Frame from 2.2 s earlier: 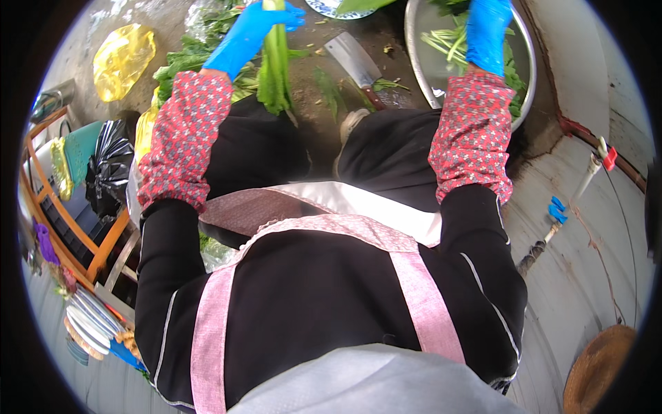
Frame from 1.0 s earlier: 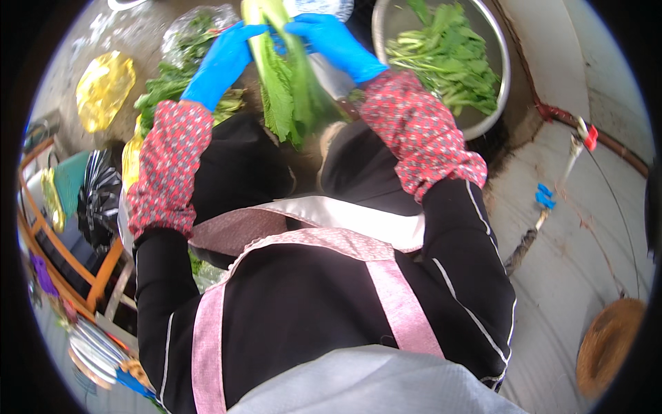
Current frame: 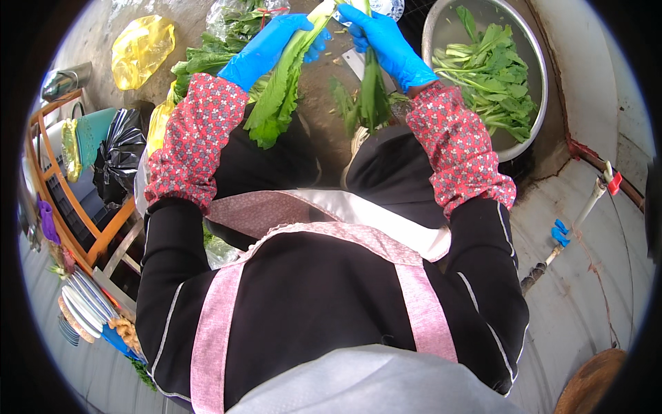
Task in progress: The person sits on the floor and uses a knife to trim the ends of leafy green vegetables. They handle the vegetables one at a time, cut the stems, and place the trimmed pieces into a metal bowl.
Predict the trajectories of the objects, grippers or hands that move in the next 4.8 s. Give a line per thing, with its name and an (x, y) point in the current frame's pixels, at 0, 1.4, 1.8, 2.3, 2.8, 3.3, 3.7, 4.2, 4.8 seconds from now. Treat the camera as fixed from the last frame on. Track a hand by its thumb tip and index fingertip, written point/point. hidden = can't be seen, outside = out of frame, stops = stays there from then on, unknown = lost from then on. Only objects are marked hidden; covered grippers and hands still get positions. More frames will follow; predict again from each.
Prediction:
slim bunch of leafy greens: (295, 67) (337, 54) (341, 60) (341, 58) (348, 67) (342, 57) (348, 68) (342, 83) (329, 78)
left hand: (309, 23)/(325, 34) (325, 30)/(327, 11) (323, 25)/(331, 5) (323, 45)/(333, 8) (325, 52)/(325, 34) (307, 19)/(309, 29) (318, 21)/(322, 18) (312, 39)/(325, 28) (333, 33)/(333, 22)
right hand: (341, 13)/(338, 21) (328, 30)/(323, 11) (329, 33)/(325, 17) (341, 25)/(339, 11) (338, 35)/(329, 20) (343, 32)/(331, 27) (327, 37)/(321, 17) (325, 47)/(325, 46) (332, 27)/(319, 23)

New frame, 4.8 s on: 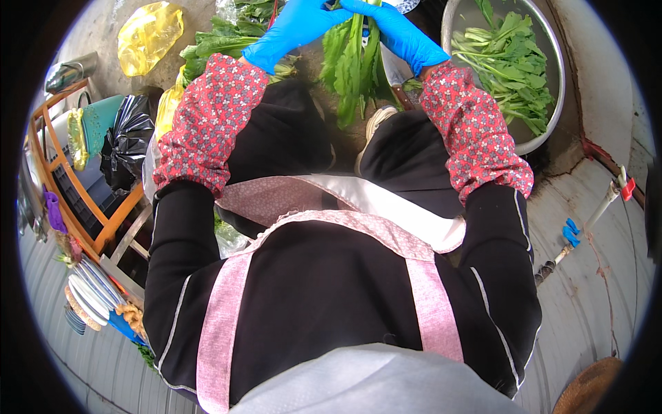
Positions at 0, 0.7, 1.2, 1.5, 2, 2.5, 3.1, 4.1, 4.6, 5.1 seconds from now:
slim bunch of leafy greens: (354, 54) (370, 49) (506, 34) (493, 59) (507, 72) stops
large bunch of leafy greens: hidden hidden hidden hidden (243, 50) (236, 33) (194, 43) (271, 47) (295, 63) (282, 65)
left hand: (349, 15)/(349, 4) (344, 9)/(349, 0) (342, 11)/outside outside (274, 55)/(275, 35) (246, 39)/(252, 20) (206, 40)/(211, 21) (293, 24)/outside (331, 44)/(326, 16) (321, 36)/(315, 31)
right hand: (349, 8)/(335, 4) (364, 2)/outside outside (504, 65)/(504, 36) (391, 14)/outside (329, 73)/(325, 59) (286, 63)/(287, 58) outside (333, 25)/(330, 25) (326, 39)/(327, 39)

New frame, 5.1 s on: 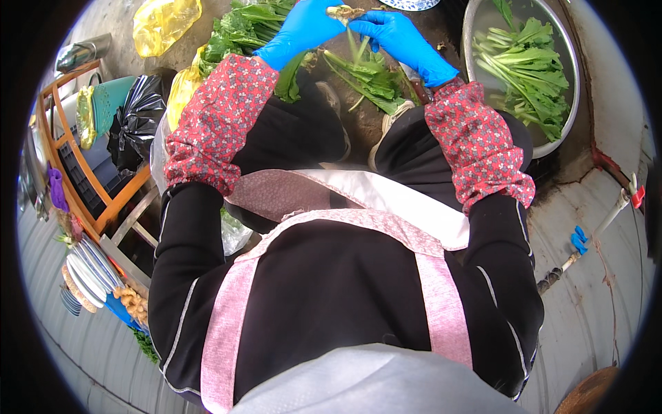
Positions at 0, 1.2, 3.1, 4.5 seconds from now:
steel cleaver with wooden handle: (411, 76) (411, 76) (338, 43) (348, 48)
large bunch of leafy greens: (305, 50) (284, 49) (296, 56) (300, 73)
left hand: (346, 24)/(340, 18) (317, 21)/(308, 14) outside/(331, 5) (336, 36)/(336, 31)
right hand: (351, 27)/(351, 28) (337, 60)/(346, 58) (334, 75)/(351, 82) (343, 81)/(358, 89)

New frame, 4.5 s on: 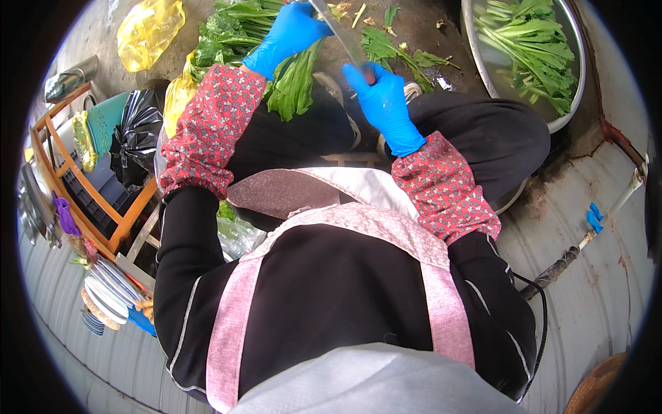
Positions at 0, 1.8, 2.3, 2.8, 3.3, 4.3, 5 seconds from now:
steel cleaver with wooden handle: (341, 36) (374, 32) (365, 28) (375, 38) stops
large bunch of leafy greens: (295, 67) (301, 60) (301, 57) (308, 58) (352, 49) (368, 81) (359, 74)
left hand: (327, 25)/(326, 19) (315, 23)/(330, 7) (330, 36)/(341, 20) (339, 50)/(350, 31) outside (345, 18)/(351, 16) (328, 9)/(344, 7)
right hand: (340, 72)/(357, 77) (370, 61)/(382, 70) (377, 28)/(380, 30) (364, 18)/(359, 23) (332, 16)/(330, 6) (350, 30)/(346, 20) (366, 24)/(353, 24)

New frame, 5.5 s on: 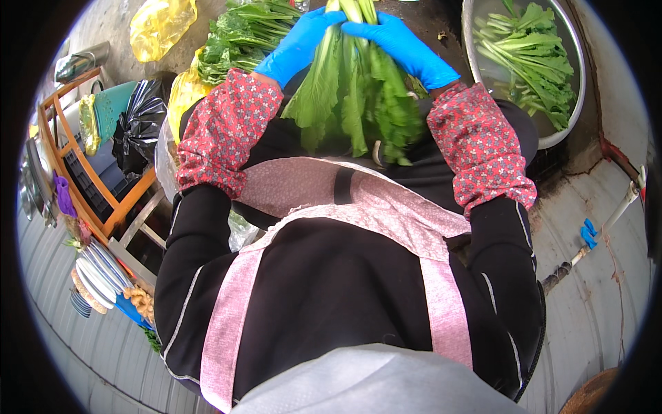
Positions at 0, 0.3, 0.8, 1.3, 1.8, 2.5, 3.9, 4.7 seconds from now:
large bunch of leafy greens: (354, 78) (350, 59) (342, 62) (370, 72) (373, 74) (365, 76) (382, 64) (388, 67)
left hand: (341, 15)/(356, 12) (344, 22)/(352, 24) (322, 11)/(344, 18) (340, 17)/(359, 15) (368, 42)/(370, 25) (336, 2)/(356, 5) (373, 28)/(359, 5) (367, 22)/(362, 22)
right hand: (352, 27)/(349, 26) (394, 37)/(380, 27) (388, 30)/(378, 16) (373, 18)/(361, 16) (367, 31)/(364, 25) (354, 40)/(344, 13) (379, 28)/(371, 23) (375, 40)/(371, 40)

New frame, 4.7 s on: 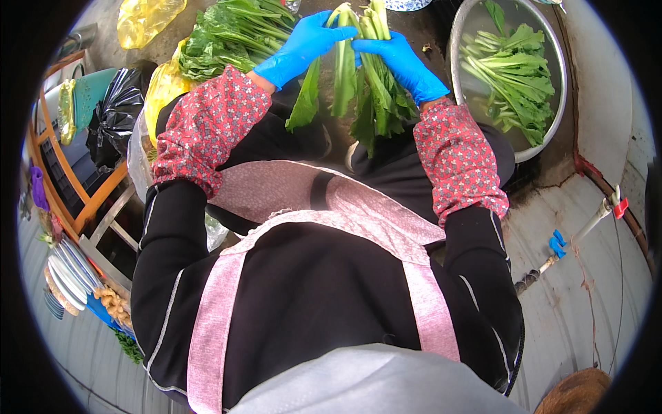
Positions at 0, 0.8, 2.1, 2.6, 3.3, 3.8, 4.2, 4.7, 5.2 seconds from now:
large bunch of leafy greens: (367, 75) (368, 69) (345, 70) (326, 65) (342, 63) (325, 72) (327, 67) (313, 69) (305, 68)
left hand: (353, 28)/(347, 27) (343, 27)/(340, 33) (344, 27)/(349, 20) (328, 23)/(331, 20) (350, 32)/(353, 11) (338, 32)/(348, 8) (336, 40)/(352, 19) (332, 43)/(345, 20) (333, 48)/(347, 22)
right hand: (358, 47)/(353, 46) (367, 35)/(365, 37) (353, 30)/(351, 30) (378, 33)/(368, 26) (351, 37)/(349, 31) (361, 35)/(356, 31) (359, 34)/(355, 37) (369, 24)/(374, 24) (377, 32)/(377, 34)

